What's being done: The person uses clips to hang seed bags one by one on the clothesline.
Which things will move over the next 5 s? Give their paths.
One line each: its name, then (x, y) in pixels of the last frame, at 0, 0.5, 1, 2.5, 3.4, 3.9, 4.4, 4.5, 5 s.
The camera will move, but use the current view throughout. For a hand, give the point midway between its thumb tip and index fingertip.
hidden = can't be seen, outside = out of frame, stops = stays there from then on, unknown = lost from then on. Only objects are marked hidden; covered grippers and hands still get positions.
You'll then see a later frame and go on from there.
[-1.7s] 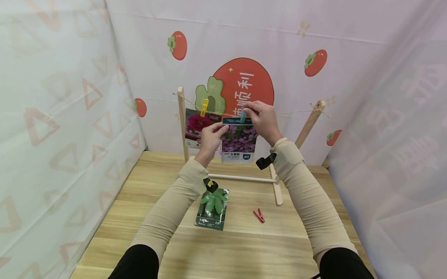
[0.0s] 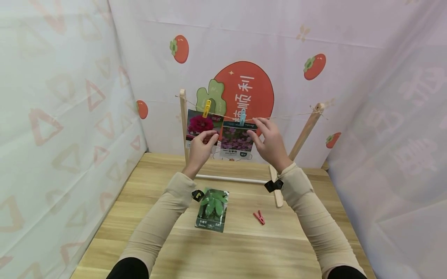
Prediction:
left hand: (218, 134) (215, 140) (214, 149) (209, 180) (211, 193) (212, 199) (213, 201) (213, 201) (211, 205)
right hand: (250, 125) (254, 139) (253, 152) (254, 190) (253, 206) (254, 213) stops

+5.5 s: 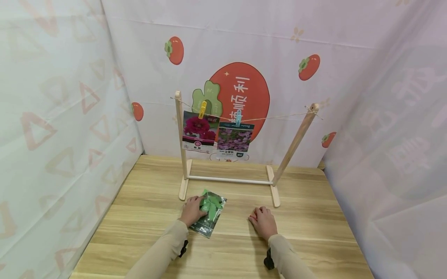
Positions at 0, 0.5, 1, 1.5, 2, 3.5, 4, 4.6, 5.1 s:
green leaf seed packet: (208, 213) (207, 214) (207, 215) (207, 217) (204, 219) (206, 207) (207, 202) (208, 197) (209, 193)
red clothespin: (254, 217) (254, 216) (255, 215) (256, 214) (258, 214) (263, 202) (265, 198) (267, 192) (267, 187)
left hand: (205, 206) (204, 207) (203, 207) (200, 207) (200, 207) (199, 199) (198, 196) (198, 191) (200, 187)
right hand: (253, 218) (252, 218) (252, 218) (252, 217) (254, 217) (258, 205) (260, 199) (262, 194) (263, 189)

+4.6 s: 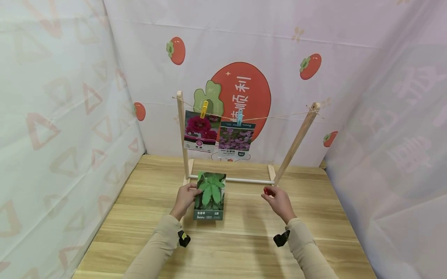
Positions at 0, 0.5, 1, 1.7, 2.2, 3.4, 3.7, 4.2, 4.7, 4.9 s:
green leaf seed packet: (210, 196) (211, 192) (214, 189) (216, 181) (219, 175) (230, 163) (235, 162) (245, 161) (258, 155) (262, 153)
red clothespin: (268, 191) (269, 186) (270, 181) (273, 171) (277, 163) (279, 139) (281, 130) (284, 118) (285, 110) (282, 112)
left hand: (200, 190) (201, 186) (203, 182) (205, 175) (206, 168) (218, 157) (222, 156) (233, 154) (245, 149) (251, 147)
right hand: (264, 193) (265, 188) (266, 183) (270, 173) (273, 165) (280, 137) (283, 128) (289, 113) (290, 102) (285, 104)

